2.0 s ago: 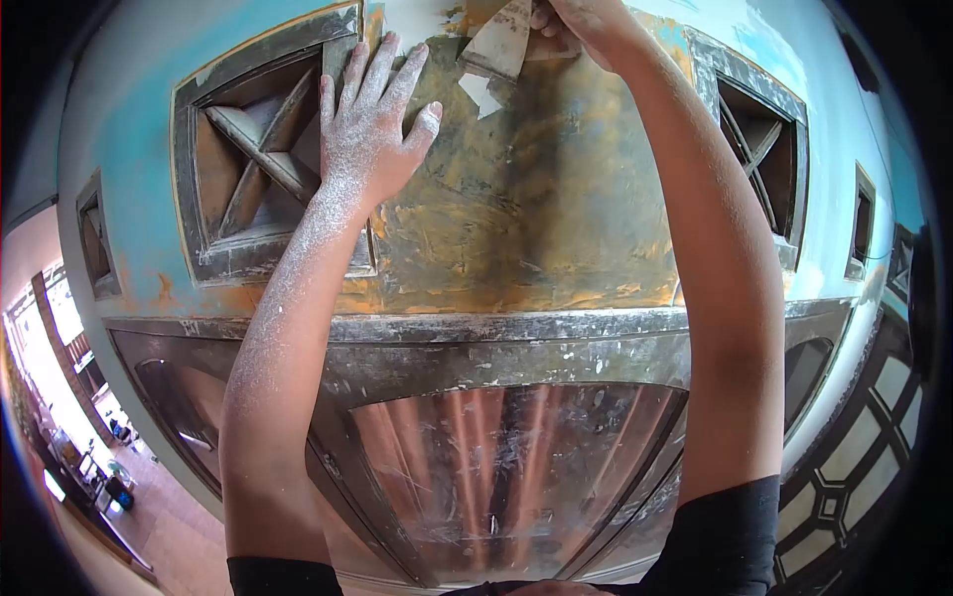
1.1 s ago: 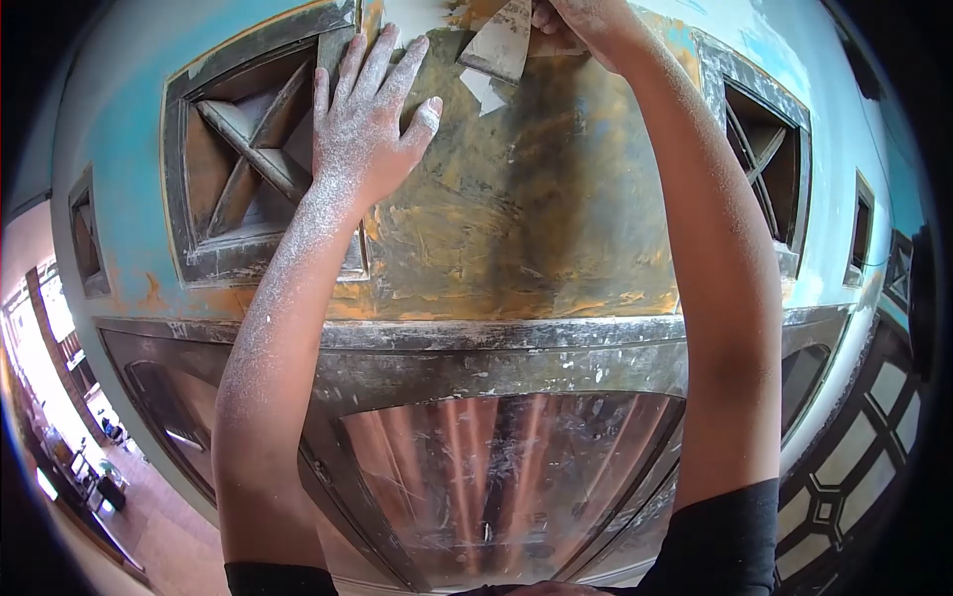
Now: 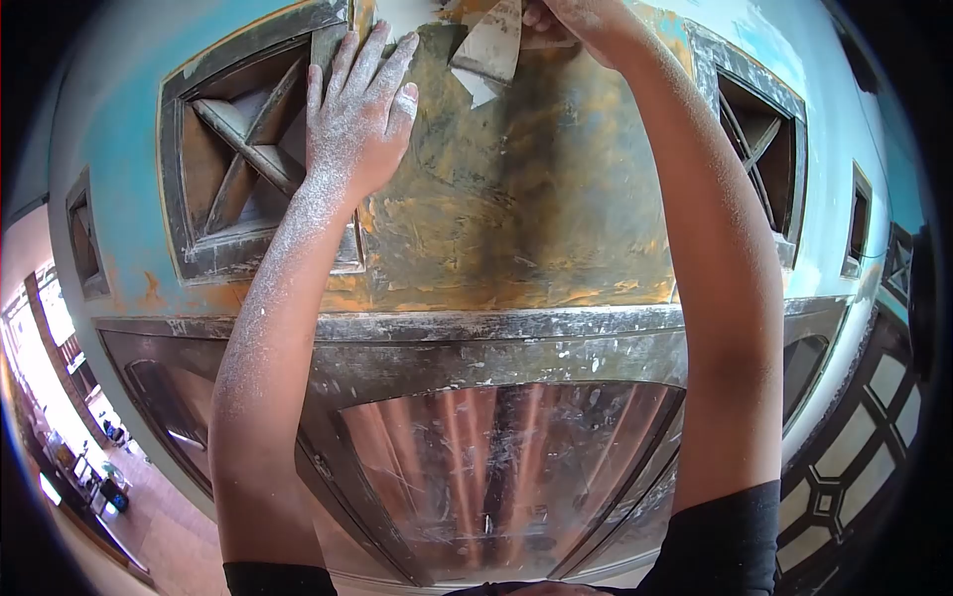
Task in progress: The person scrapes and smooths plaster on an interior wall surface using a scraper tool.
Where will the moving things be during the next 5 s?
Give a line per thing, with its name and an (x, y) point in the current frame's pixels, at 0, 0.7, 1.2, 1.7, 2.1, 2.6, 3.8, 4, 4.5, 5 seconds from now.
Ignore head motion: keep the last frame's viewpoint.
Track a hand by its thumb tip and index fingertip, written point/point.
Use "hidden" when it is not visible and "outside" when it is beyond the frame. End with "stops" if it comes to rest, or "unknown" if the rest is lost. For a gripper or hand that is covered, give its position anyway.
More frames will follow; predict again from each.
metal scraper with yellow handle: (502, 24) (518, 27) (516, 187) (502, 178) (493, 178) (494, 171) (545, 249) (539, 253) (533, 186) (514, 200)
left hand: (407, 89)/(410, 37) (393, 101)/(402, 49) (391, 118)/(392, 61) unknown
right hand: outside outside (507, 254)/(511, 213) (491, 248)/(492, 206) (477, 243)/(482, 207) (477, 238)/(480, 191) (532, 324)/(530, 267) (527, 331)/(524, 274) (548, 242)/(532, 188) (529, 256)/(513, 204)

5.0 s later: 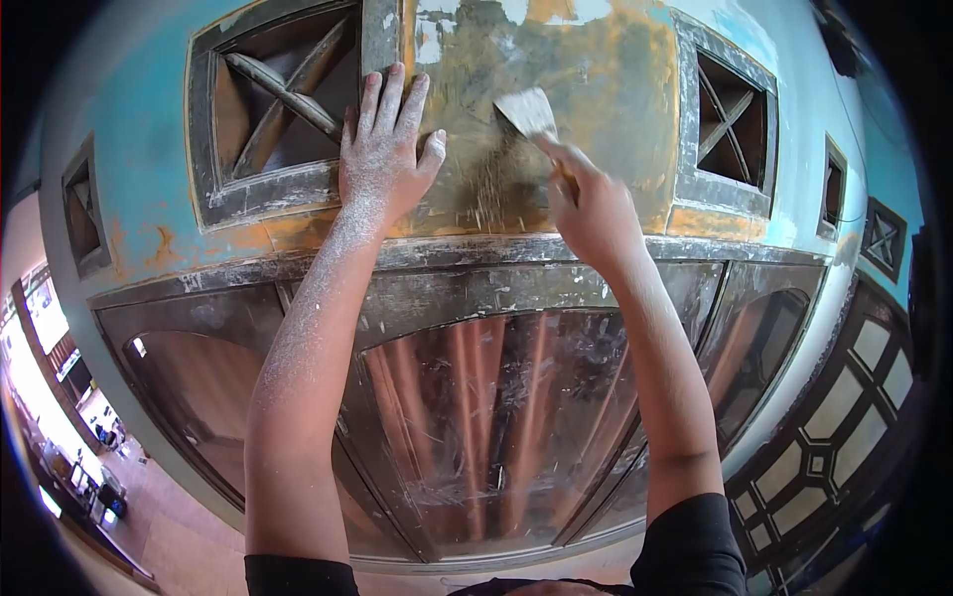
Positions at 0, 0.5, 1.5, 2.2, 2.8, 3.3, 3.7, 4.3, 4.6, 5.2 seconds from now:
metal scraper with yellow handle: (543, 136) (549, 140) (544, 154) (396, 113) (431, 81) (458, 12) outside outside outside outside
left hand: (432, 131)/(420, 74) (431, 132)/(418, 74) (510, 214)/(495, 169) (401, 170)/(372, 106) (435, 122)/(417, 73) (484, 52)/(445, 24) (492, 10)/outside outside outside (467, 7)/outside
right hand: (557, 179)/(541, 141) (567, 177)/(552, 143) (557, 207)/(552, 166) (626, 98)/(627, 63) (612, 104)/(621, 66) (613, 106)/(622, 71) (615, 110)/(623, 76) (617, 110)/(624, 79) stops

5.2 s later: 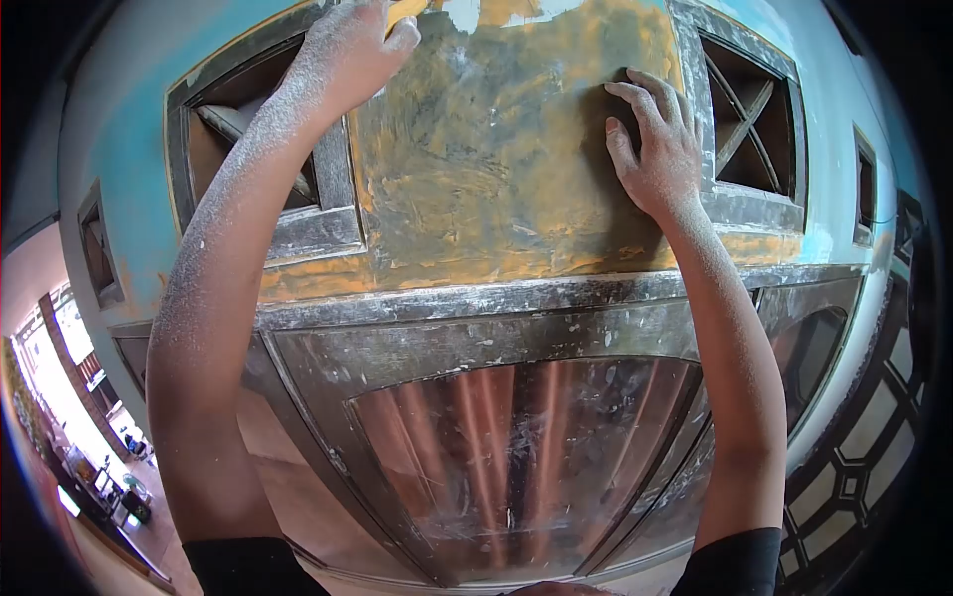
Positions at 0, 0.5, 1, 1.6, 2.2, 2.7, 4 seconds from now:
metal scraper with yellow handle: (411, 6) outside outside outside outside outside hidden
left hand: (401, 25)/outside outside outside outside outside outside outside
right hand: (614, 122)/(615, 85) (616, 138)/(616, 108) (625, 142)/(624, 112) (626, 145)/(622, 115) unknown

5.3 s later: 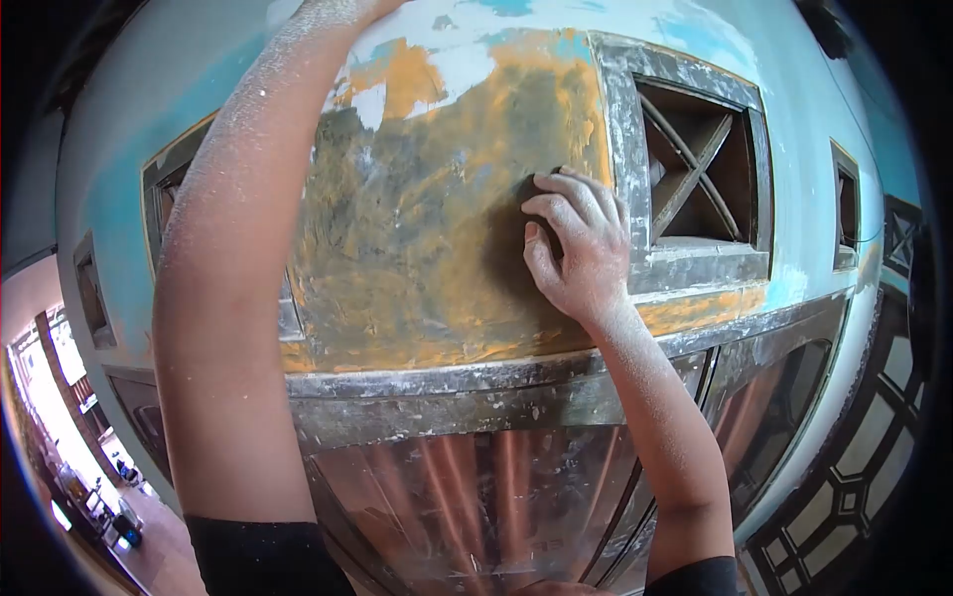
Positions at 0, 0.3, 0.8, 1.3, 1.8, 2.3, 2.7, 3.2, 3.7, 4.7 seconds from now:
metal scraper with yellow handle: hidden hidden hidden (375, 5) (452, 18) (548, 52) (624, 46) (655, 66) (607, 3) (609, 31)
left hand: outside outside outside (353, 29)/(356, 5) (366, 27)/(365, 11) (507, 92)/(486, 67) (527, 152)/(539, 106) (465, 106)/(469, 52) (459, 108)/(465, 55) (471, 155)/(469, 90)
right hand: (536, 228)/(535, 207) (534, 230)/(535, 207) (537, 251)/(537, 215) (508, 130)/(516, 72) unknown

